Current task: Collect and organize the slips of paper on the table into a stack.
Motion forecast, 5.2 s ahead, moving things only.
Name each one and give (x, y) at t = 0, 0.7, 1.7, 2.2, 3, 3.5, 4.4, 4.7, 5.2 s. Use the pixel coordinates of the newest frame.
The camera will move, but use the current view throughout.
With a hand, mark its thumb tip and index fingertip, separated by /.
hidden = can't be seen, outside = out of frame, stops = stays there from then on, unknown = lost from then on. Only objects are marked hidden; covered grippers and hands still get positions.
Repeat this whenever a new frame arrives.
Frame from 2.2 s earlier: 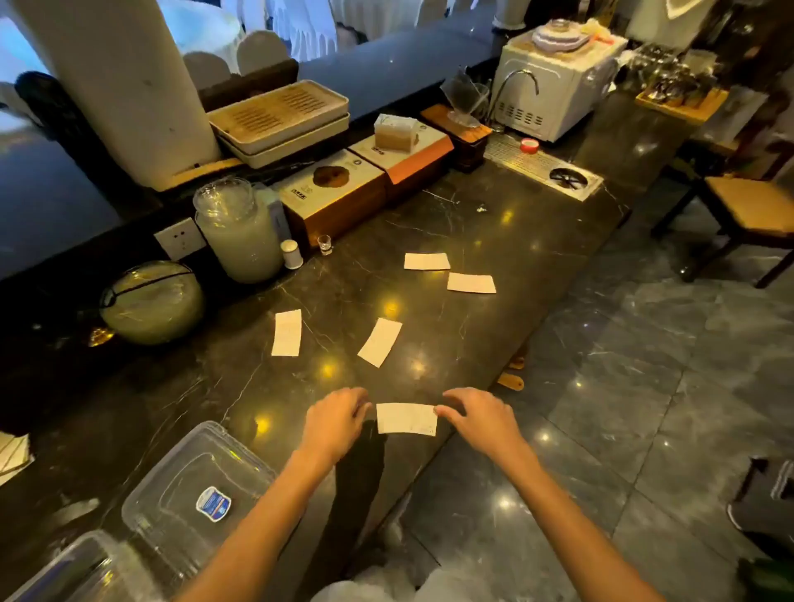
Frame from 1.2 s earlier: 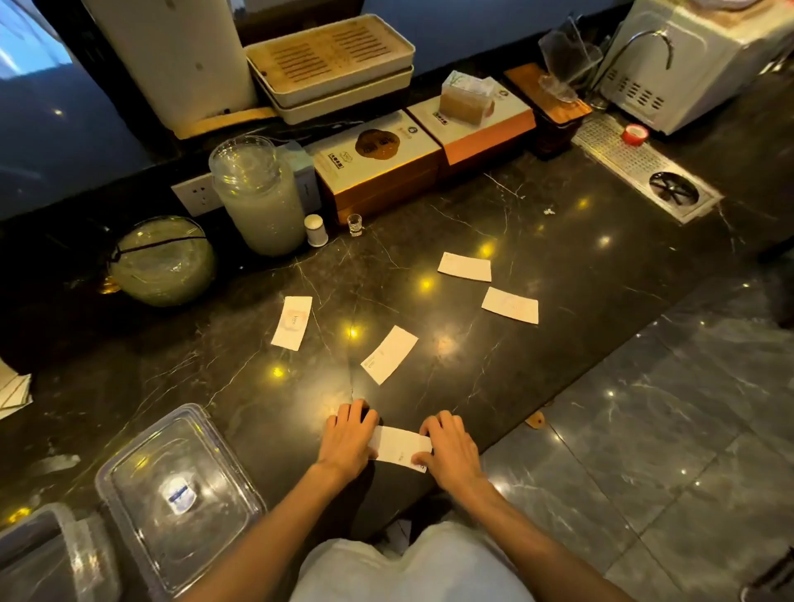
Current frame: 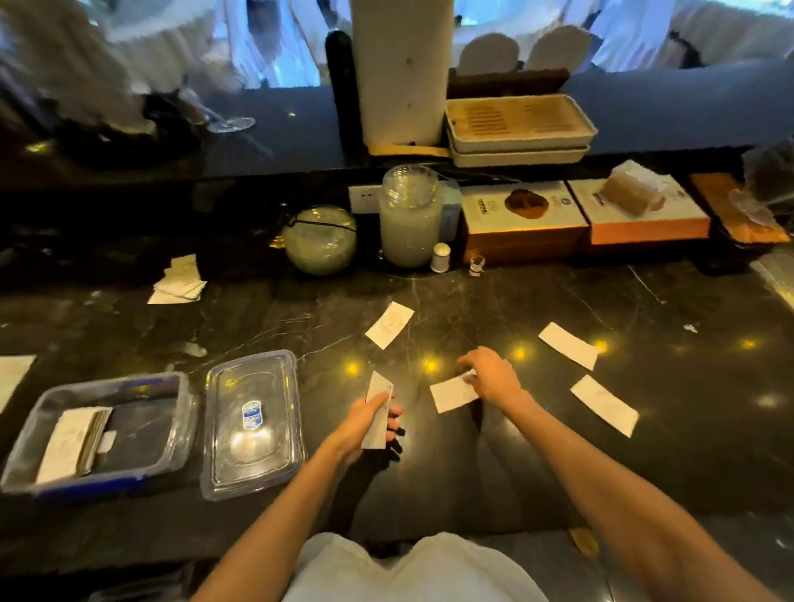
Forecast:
white paper slip stack: (377, 410) (386, 404) (323, 361) (333, 361) (442, 383) (503, 388) (490, 372) (472, 372) (406, 399)
white paper slip: (390, 324) (390, 324) (386, 330) (390, 352) hidden hidden hidden hidden hidden
white paper slip: (604, 405) (604, 405) (604, 405) (604, 405) (599, 394) (545, 381) hidden hidden hidden
white paper slip: (568, 345) (568, 345) (568, 345) (568, 345) (568, 345) (568, 345) (541, 359) (495, 357) (401, 391)
left hand: (387, 398)/(395, 401) (393, 379)/(400, 390) (317, 343)/(333, 353) (345, 351)/(347, 358) (450, 374)/(454, 382) (522, 374)/(516, 385) (517, 355)/(482, 346) (497, 354)/(465, 351) (414, 382)/(403, 374)
right hand: (468, 377)/(458, 361) (465, 387)/(473, 385) (398, 323)/(387, 305) (398, 350)/(406, 352) (613, 410)/(624, 405) (564, 384)/(566, 388) (559, 354)/(563, 353) (514, 361)/(508, 367) (416, 398)/(422, 404)

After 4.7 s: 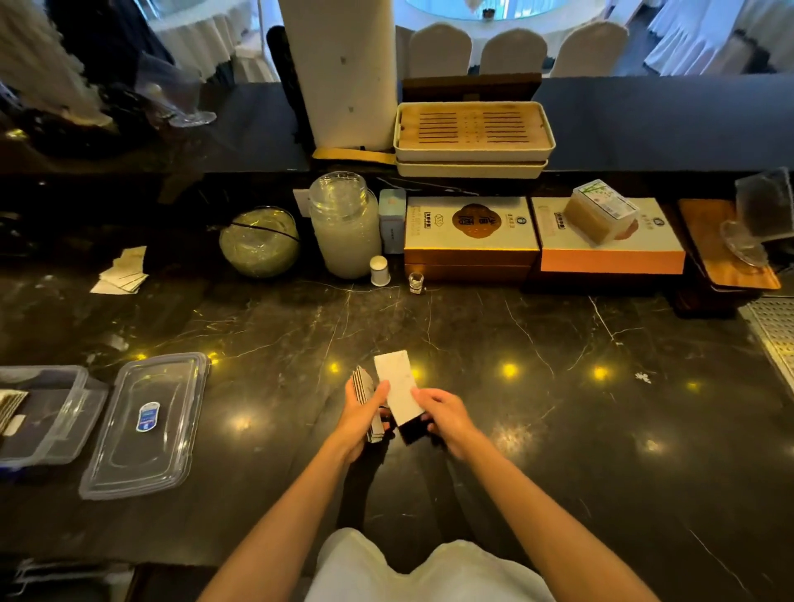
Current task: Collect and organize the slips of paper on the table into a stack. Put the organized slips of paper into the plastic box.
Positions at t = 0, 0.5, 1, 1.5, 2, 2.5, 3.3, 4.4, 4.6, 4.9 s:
white paper slip stack: (367, 400) (283, 422) (210, 419) (219, 492) (164, 546) (58, 522) outside (130, 267) (122, 273) (117, 282)
white paper slip: (398, 386) (284, 412) hidden hidden hidden hidden hidden hidden hidden hidden
fanned pile of paper slips: (122, 273) (122, 273) (122, 273) (122, 273) (122, 273) (122, 273) (122, 273) (122, 273) (112, 287) (114, 295)
left hand: (390, 384)/(369, 376) (294, 405)/(291, 394) (226, 388)/(224, 385) (200, 483)/(212, 443) (132, 544)/(158, 518) (24, 524)/(51, 493) outside (122, 262)/(130, 245) (114, 265)/(109, 256) (106, 281)/(103, 272)
right hand: (412, 393)/(409, 398) (288, 422)/(298, 428) (210, 447)/(225, 434) (245, 509)/(247, 477) (184, 576)/(191, 537) (77, 533)/(91, 505) outside (128, 279)/(155, 272) (124, 280)/(149, 272) (120, 287)/(147, 276)

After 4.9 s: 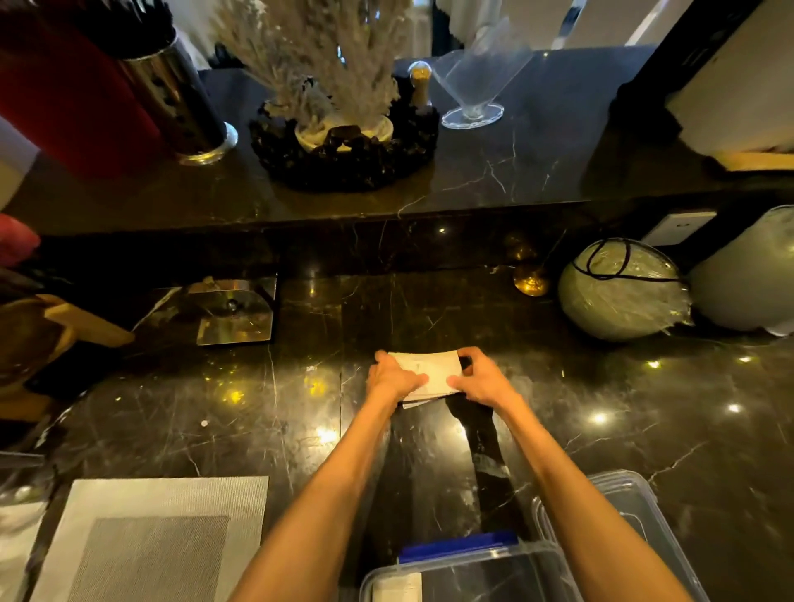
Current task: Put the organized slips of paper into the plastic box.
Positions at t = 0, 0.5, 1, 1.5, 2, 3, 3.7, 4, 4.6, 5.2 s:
white paper slip stack: (428, 374) (435, 386) (433, 385) (430, 384) (430, 384) (426, 388) outside outside outside outside
left hand: (424, 377)/(385, 357) (434, 400)/(415, 368) (414, 379)/(409, 365) (405, 373)/(415, 365) (402, 369)/(410, 354) (400, 374)/(410, 384) (467, 534)/(443, 541) outside/(467, 593) outside outside/(511, 577)
right hand: (450, 384)/(461, 357) (458, 401)/(465, 372) (457, 399)/(460, 358) (454, 365)/(455, 347) (452, 365)/(453, 345) (446, 372)/(436, 377) outside outside outside outside/(579, 584)

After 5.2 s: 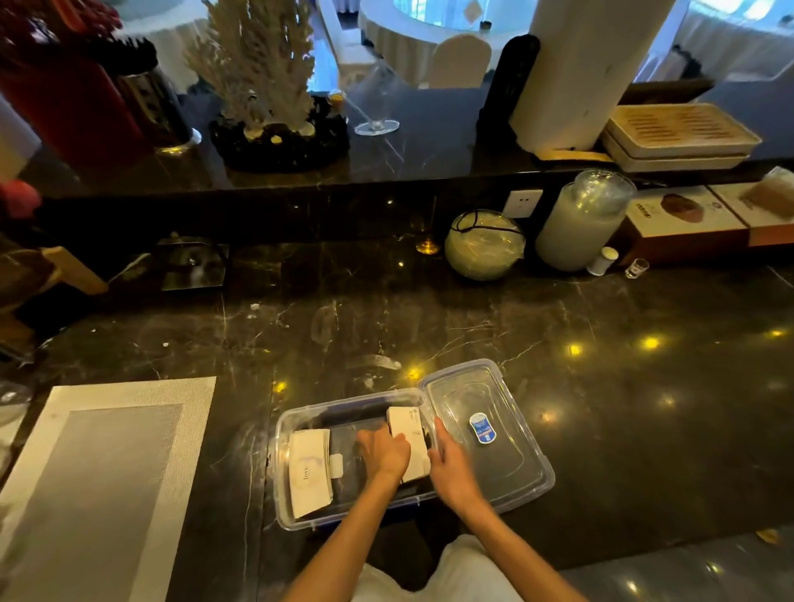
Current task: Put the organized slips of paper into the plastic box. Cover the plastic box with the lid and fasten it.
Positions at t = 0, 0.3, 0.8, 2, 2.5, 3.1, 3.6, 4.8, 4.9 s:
clear plastic lid with blue label: (486, 431) (486, 431) (486, 431) (486, 431) (486, 431) (478, 437) (499, 399) (362, 444) (359, 442)
left hand: (398, 434)/(397, 427) (400, 438)/(396, 434) (377, 428)/(352, 411) (396, 440)/(406, 442) (380, 414)/(382, 407) (452, 377)/(443, 374) (448, 350)/(440, 332) (287, 476)/(281, 470) (285, 476)/(279, 469)
right hand: (428, 449)/(434, 411) (429, 447)/(434, 412) (428, 450)/(439, 414) (427, 447)/(439, 411) (438, 439)/(439, 416) (540, 482)/(539, 495) (558, 457)/(574, 434) (427, 424)/(432, 403) (428, 424)/(433, 404)

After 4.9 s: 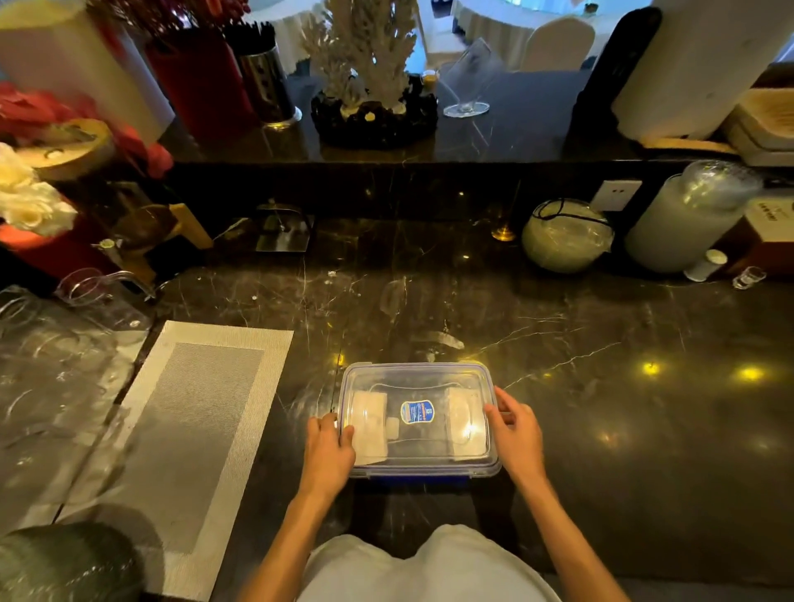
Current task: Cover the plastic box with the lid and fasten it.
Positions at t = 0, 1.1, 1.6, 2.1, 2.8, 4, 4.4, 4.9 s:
left hand: (350, 428)/(344, 421) (391, 397)/(385, 363) (408, 384)/(394, 354) (409, 385)/(401, 378) (407, 378)/(404, 368) (408, 376)/(404, 364) (400, 374)/(397, 363) (366, 398)/(338, 370)
right hand: (491, 404)/(497, 387) (435, 407)/(451, 370) (414, 467)/(421, 421) (411, 496)/(422, 424) (435, 497)/(425, 432) (428, 481)/(424, 435) (469, 458)/(519, 425) (476, 444)/(513, 411)

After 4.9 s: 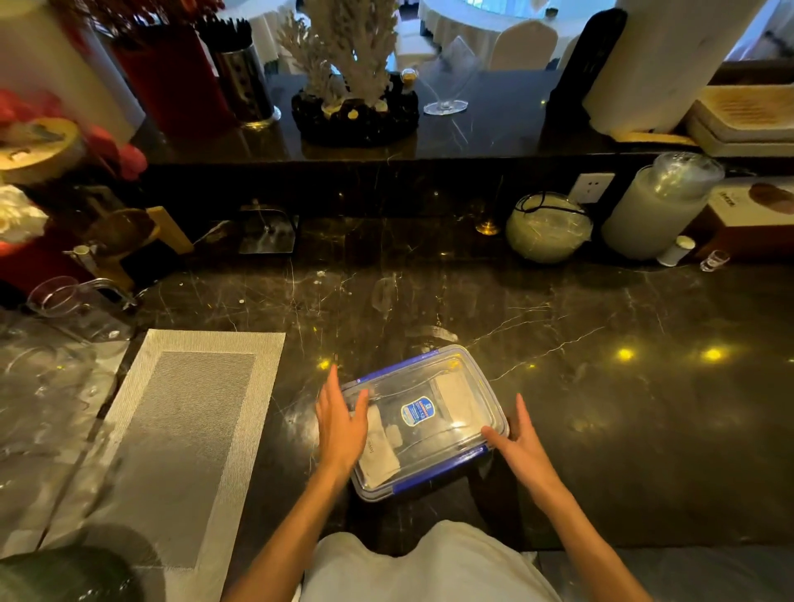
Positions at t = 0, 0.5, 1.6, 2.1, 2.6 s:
clear plastic box with blue latches: (421, 425) (417, 408) (419, 267) (416, 210) (415, 212)
clear plastic lid with blue label: (419, 415) (418, 402) (420, 267) (417, 211) (416, 212)
left hand: (367, 390)/(336, 365) (389, 433)/(374, 394) (416, 311)/(413, 270) (412, 252)/(409, 213) (413, 253)/(409, 213)
right hand: (479, 428)/(510, 394) (453, 413)/(458, 376) (428, 299)/(438, 260) (423, 237)/(432, 206) (420, 238)/(432, 209)

